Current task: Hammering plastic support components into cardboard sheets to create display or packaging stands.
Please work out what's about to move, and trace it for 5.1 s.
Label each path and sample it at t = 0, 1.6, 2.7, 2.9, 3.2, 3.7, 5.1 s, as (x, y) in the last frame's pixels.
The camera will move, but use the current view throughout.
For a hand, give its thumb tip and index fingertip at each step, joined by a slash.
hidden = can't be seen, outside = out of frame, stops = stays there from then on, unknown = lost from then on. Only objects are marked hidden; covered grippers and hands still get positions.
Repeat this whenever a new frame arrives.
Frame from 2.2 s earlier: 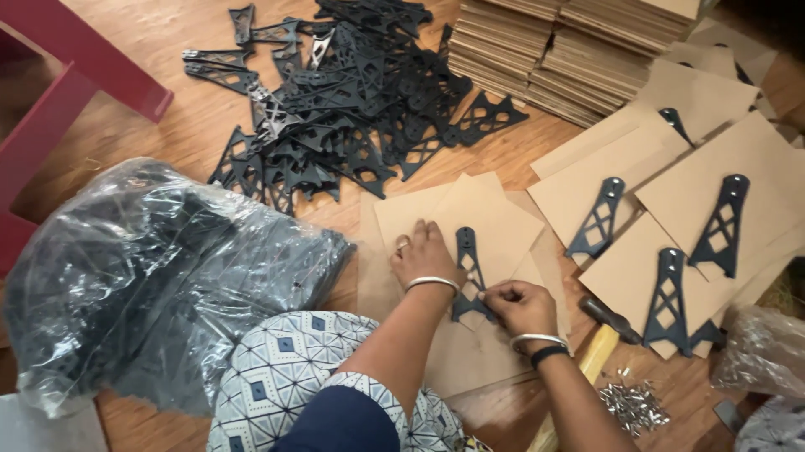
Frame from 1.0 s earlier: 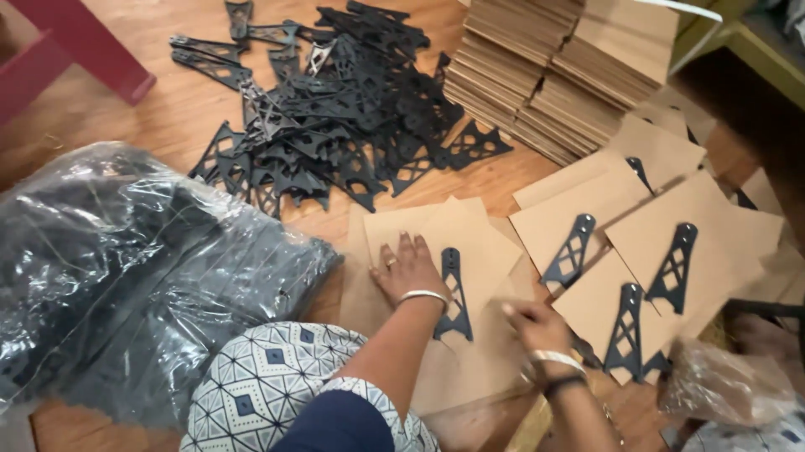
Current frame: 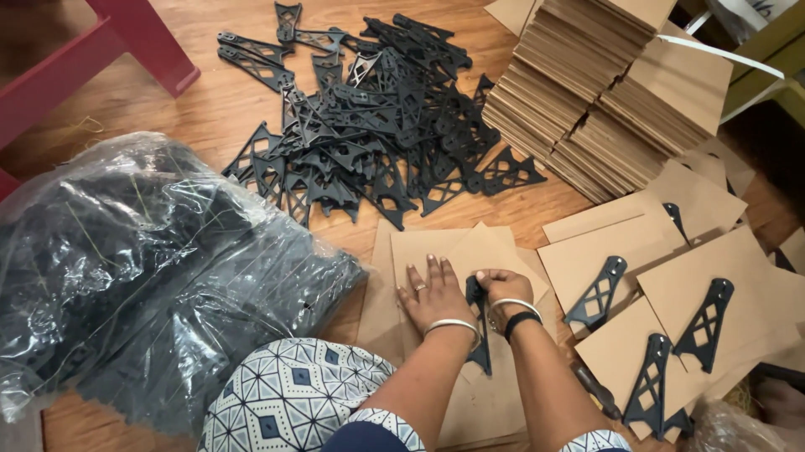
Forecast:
wooden-handled hammer: (597, 393) hidden (572, 319) (529, 320) (520, 363) (520, 363) (519, 352)
left hand: (462, 299)/(442, 255) (466, 316)/(444, 259) (469, 318)/(445, 260) (471, 321)/(447, 262) (482, 328)/(449, 261) (479, 328)/(450, 258) (462, 298)/(448, 255)

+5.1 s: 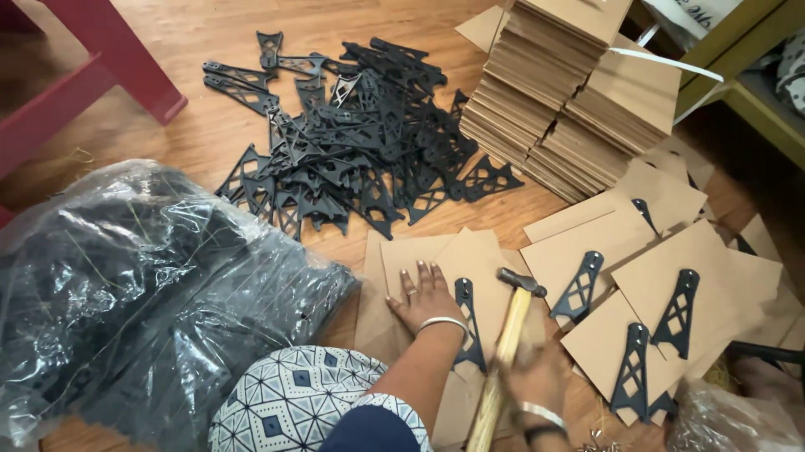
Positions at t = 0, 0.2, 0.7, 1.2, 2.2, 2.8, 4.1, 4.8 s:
wooden-handled hammer: (506, 349) (525, 361) (510, 338) (502, 338) (523, 360) (536, 355) (569, 341) (519, 335)
brown cardboard sheet: (449, 295) (449, 295) (449, 295) (449, 295) (440, 294) (459, 293) (465, 310) (458, 306)
left hand: (448, 303)/(432, 263) (448, 305)/(433, 264) (458, 320)/(432, 266) (462, 322)/(431, 266) (483, 352)/(475, 310) (493, 364)/(484, 316) (444, 359)/(419, 282) (440, 355)/(416, 280)
right hand: (495, 354)/(526, 354) (511, 399)/(511, 398) (506, 391)/(535, 374) (503, 396)/(526, 375) (474, 395)/(509, 393) (490, 396)/(516, 392) (543, 401)/(568, 378) (514, 400)/(538, 372)

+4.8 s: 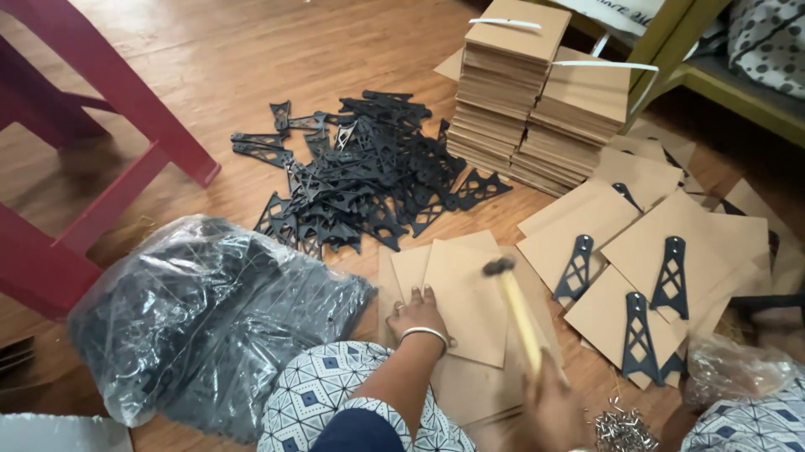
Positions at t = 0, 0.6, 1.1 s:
wooden-handled hammer: (521, 318) (557, 309) (523, 329)
left hand: (455, 346)/(426, 284) (432, 312)/(427, 286) (455, 338)/(444, 329)
right hand: (527, 377)/(545, 350) (544, 363)/(567, 338) (475, 381)/(502, 337)

